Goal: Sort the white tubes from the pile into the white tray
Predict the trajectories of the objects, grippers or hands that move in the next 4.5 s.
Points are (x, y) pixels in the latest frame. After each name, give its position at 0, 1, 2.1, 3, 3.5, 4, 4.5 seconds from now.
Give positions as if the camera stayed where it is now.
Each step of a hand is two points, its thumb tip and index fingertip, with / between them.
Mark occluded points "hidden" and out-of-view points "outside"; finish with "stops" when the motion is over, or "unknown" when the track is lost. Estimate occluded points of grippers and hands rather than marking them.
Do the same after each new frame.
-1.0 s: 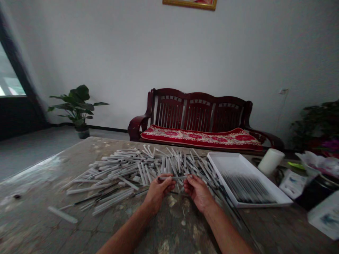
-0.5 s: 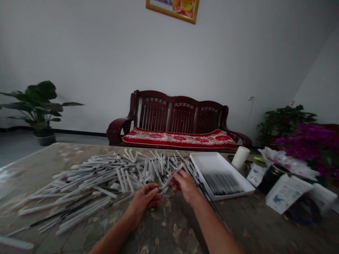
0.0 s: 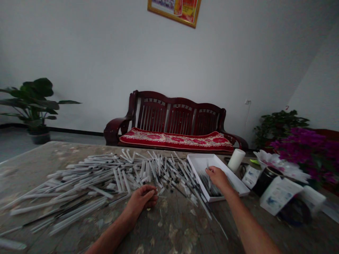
translucent white tube: hidden hidden (139, 183) (138, 183) (145, 186) (143, 184) (146, 183)
thin dark pen refill: hidden hidden hidden (157, 189) (167, 183) (164, 183) (162, 183)
left hand: (158, 190)/(155, 189) (148, 187)/(148, 185) (139, 178)/(139, 181) (139, 176)/(138, 181) (147, 183)/(146, 186) (145, 181)/(144, 182) (149, 182)/(148, 182)
right hand: (206, 170)/(205, 173) (162, 171)/(163, 172) (160, 185)/(160, 186) (167, 193)/(159, 190) (170, 184)/(165, 177) (180, 181)/(174, 179) (163, 183)/(165, 178)

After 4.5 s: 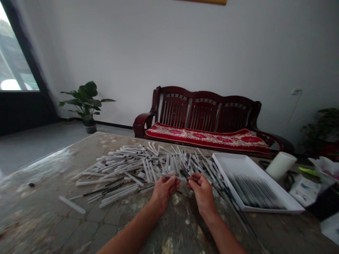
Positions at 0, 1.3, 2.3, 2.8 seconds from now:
left hand: (175, 177)/(174, 177) (180, 178)/(176, 179) (180, 178)/(177, 180) (183, 181)/(183, 181)
right hand: (189, 180)/(191, 175) (191, 179)/(188, 186) (192, 178)/(189, 189) (196, 178)/(197, 190)

